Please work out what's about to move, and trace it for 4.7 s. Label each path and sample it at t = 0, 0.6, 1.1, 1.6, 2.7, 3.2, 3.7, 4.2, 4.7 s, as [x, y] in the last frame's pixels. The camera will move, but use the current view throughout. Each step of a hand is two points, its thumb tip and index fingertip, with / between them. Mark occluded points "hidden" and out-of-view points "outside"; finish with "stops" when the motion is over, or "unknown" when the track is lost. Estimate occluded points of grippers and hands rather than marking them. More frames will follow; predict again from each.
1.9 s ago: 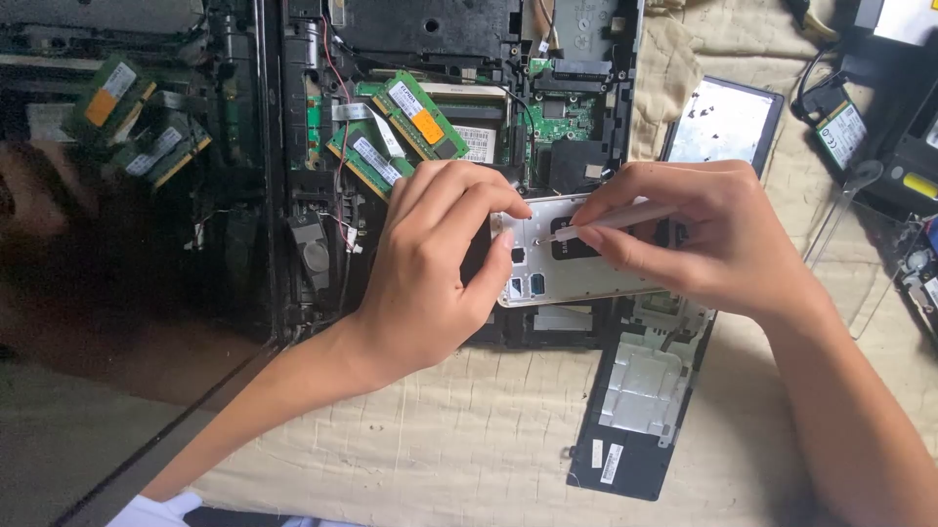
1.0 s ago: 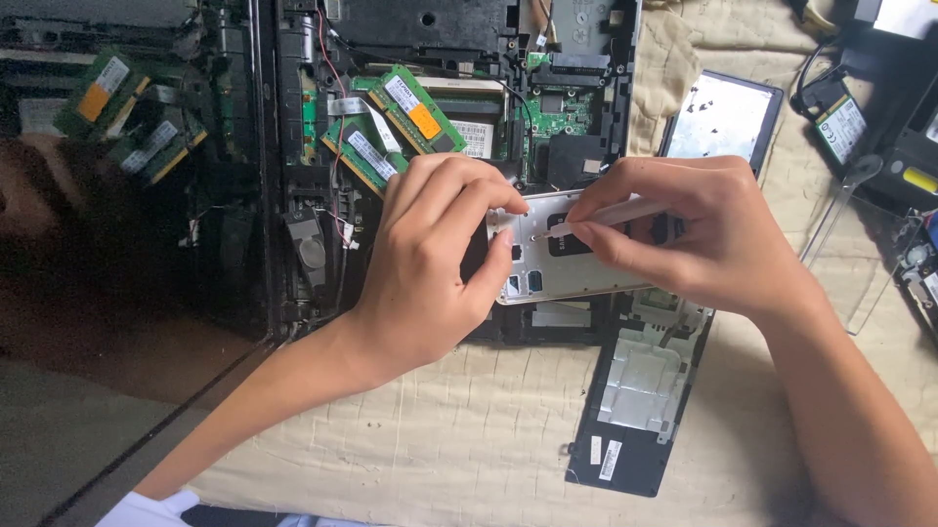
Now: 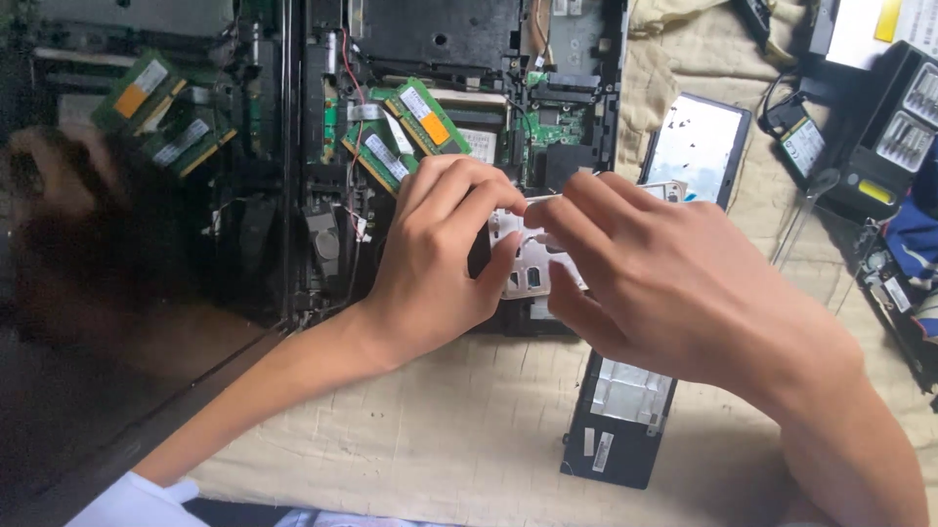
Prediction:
left hand: [525, 224]/[519, 215] [508, 217]/[519, 207] [528, 217]/[524, 211] [527, 224]/[519, 212] [524, 222]/[519, 206] [521, 219]/[522, 212] [508, 222]/[518, 213] [520, 225]/[522, 213] [525, 220]/[521, 214]
right hand: [550, 272]/[555, 237] [542, 243]/[554, 240] [546, 243]/[565, 246] [555, 248]/[556, 244] [528, 246]/[567, 229] [560, 237]/[568, 238] [515, 236]/[537, 220] [529, 245]/[577, 236] [559, 242]/[550, 230]

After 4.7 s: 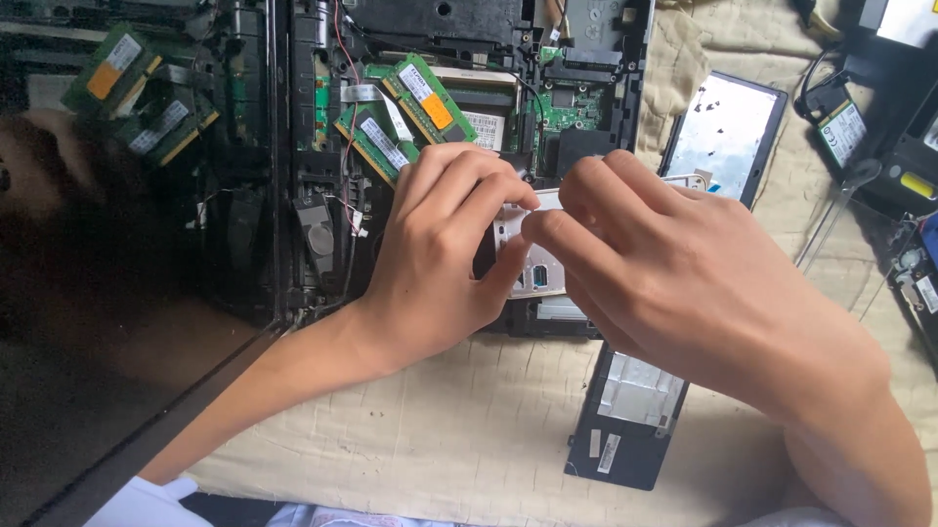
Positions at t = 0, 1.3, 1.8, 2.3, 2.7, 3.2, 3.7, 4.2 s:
right hand: [569, 242]/[559, 229] [567, 239]/[559, 232] [570, 230]/[555, 230] [553, 248]/[561, 252] [537, 232]/[576, 240] [627, 254]/[574, 271] [557, 265]/[576, 269] [557, 250]/[570, 258]

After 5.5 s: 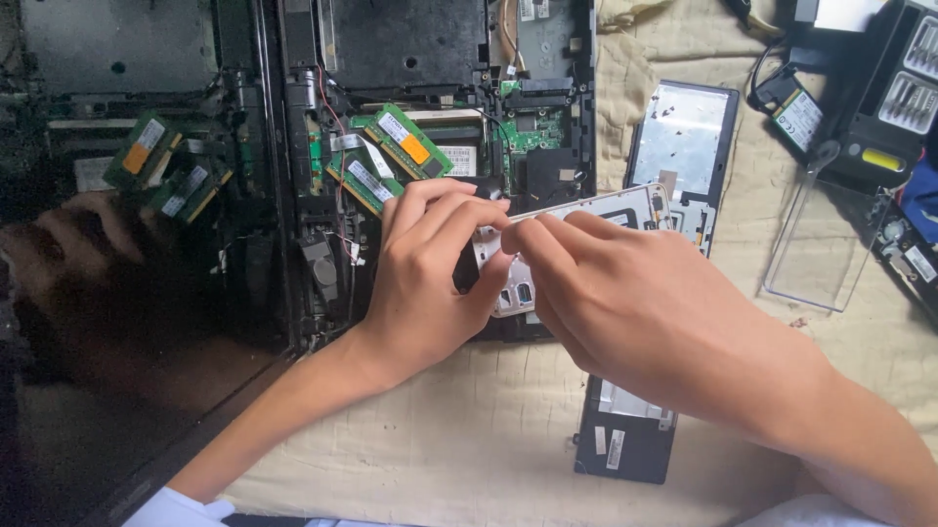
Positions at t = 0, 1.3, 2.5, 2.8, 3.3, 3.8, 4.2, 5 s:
silver opened Samsung phone: [575, 252] [579, 250] [575, 249] [576, 238] [582, 260] [578, 267] [573, 268] [574, 273]
left hand: [509, 242]/[504, 232] [503, 246]/[506, 235] [512, 240]/[503, 233] [500, 238]/[506, 232] [500, 254]/[520, 240] [512, 258]/[520, 246] [510, 256]/[517, 246] [512, 265]/[517, 253]
right hand: [538, 278]/[529, 257] [550, 285]/[525, 275] [559, 284]/[533, 279] [555, 287]/[528, 270] [548, 294]/[533, 290] [564, 292]/[530, 283] [528, 277]/[551, 279] [562, 301]/[533, 288]

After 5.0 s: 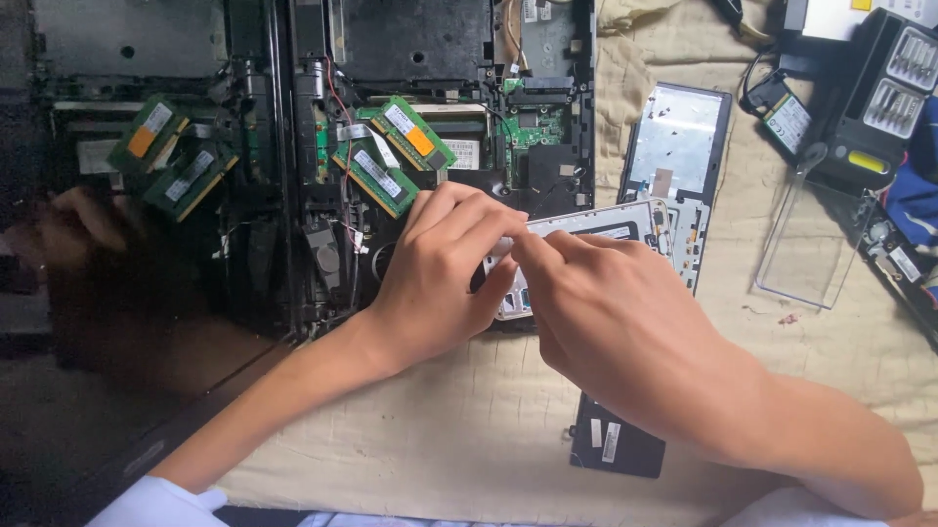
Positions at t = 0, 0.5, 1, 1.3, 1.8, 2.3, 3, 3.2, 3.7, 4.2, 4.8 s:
silver opened Samsung phone: [575, 261] [577, 260] [572, 265] [560, 268] [566, 261] [568, 248] [568, 242] [572, 243] [574, 246] stops
slim silver precision screwdriver: hidden hidden hidden [573, 237] [635, 227] [529, 251] hidden hidden hidden hidden hidden
left hand: [514, 251]/[519, 241] [485, 243]/[513, 238] [491, 245]/[515, 239] [505, 254]/[512, 239] [513, 247]/[512, 237] [511, 231]/[510, 210] [517, 233]/[513, 222] [522, 234]/[513, 223] [499, 246]/[509, 237] [493, 242]/[510, 238] [502, 239]/[511, 238]
right hand: [562, 289]/[534, 276] [536, 268]/[569, 287] [542, 261]/[549, 278] [567, 234]/[552, 235] [619, 215]/[608, 234] [538, 263]/[572, 274] [561, 269]/[548, 271] [614, 281]/[555, 277] [527, 288]/[519, 287] [551, 283]/[533, 289] [555, 290]/[529, 271]

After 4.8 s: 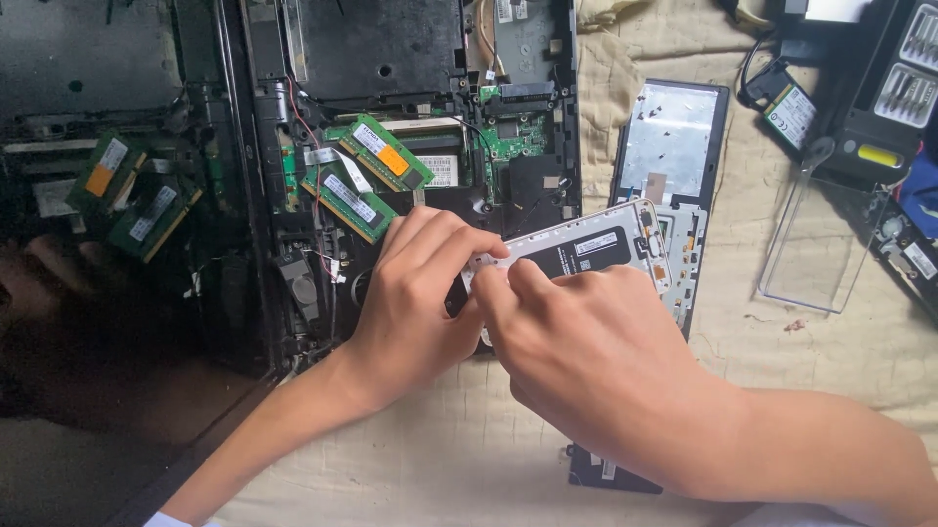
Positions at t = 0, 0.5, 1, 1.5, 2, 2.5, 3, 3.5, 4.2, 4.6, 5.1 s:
left hand: [486, 263]/[496, 262] [489, 266]/[492, 264] [481, 270]/[494, 270] [493, 263]/[492, 269] [488, 267]/[495, 267] [498, 269]/[491, 270] [507, 265]/[494, 267] [506, 261]/[492, 269] [507, 257]/[496, 265] [482, 264]/[486, 268] [502, 259]/[492, 267]
right hand: [546, 314]/[518, 295] [540, 308]/[537, 323] [563, 320]/[524, 304] [562, 315]/[521, 290] [556, 326]/[514, 281] [553, 317]/[518, 306] [571, 329]/[534, 308] [515, 309]/[528, 314] [534, 291]/[533, 295] [507, 317]/[515, 317] [573, 315]/[546, 319]

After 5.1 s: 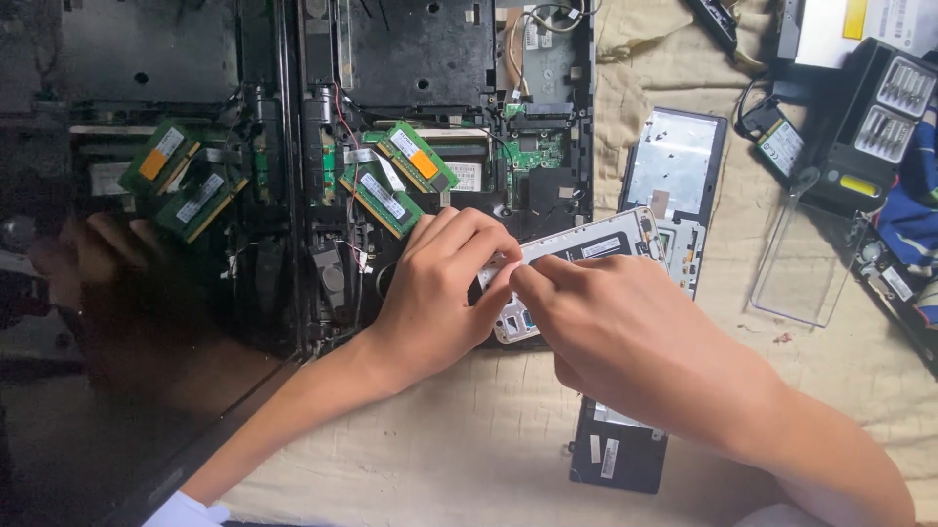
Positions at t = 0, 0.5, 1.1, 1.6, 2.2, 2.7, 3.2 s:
silver opened Samsung phone: [573, 274] [571, 290] [569, 280] [566, 281] [570, 281] [560, 290] [566, 281]
left hand: [520, 257]/[509, 266] [519, 282]/[512, 265] [512, 262]/[508, 265] [511, 266]/[507, 266] [507, 266]/[507, 269] [497, 261]/[508, 230] [496, 262]/[511, 234]
right hand: [580, 314]/[556, 316] [530, 304]/[554, 307] [559, 300]/[532, 284] [527, 294]/[525, 284] [553, 306]/[528, 292] [534, 295]/[529, 280] [579, 320]/[565, 320]

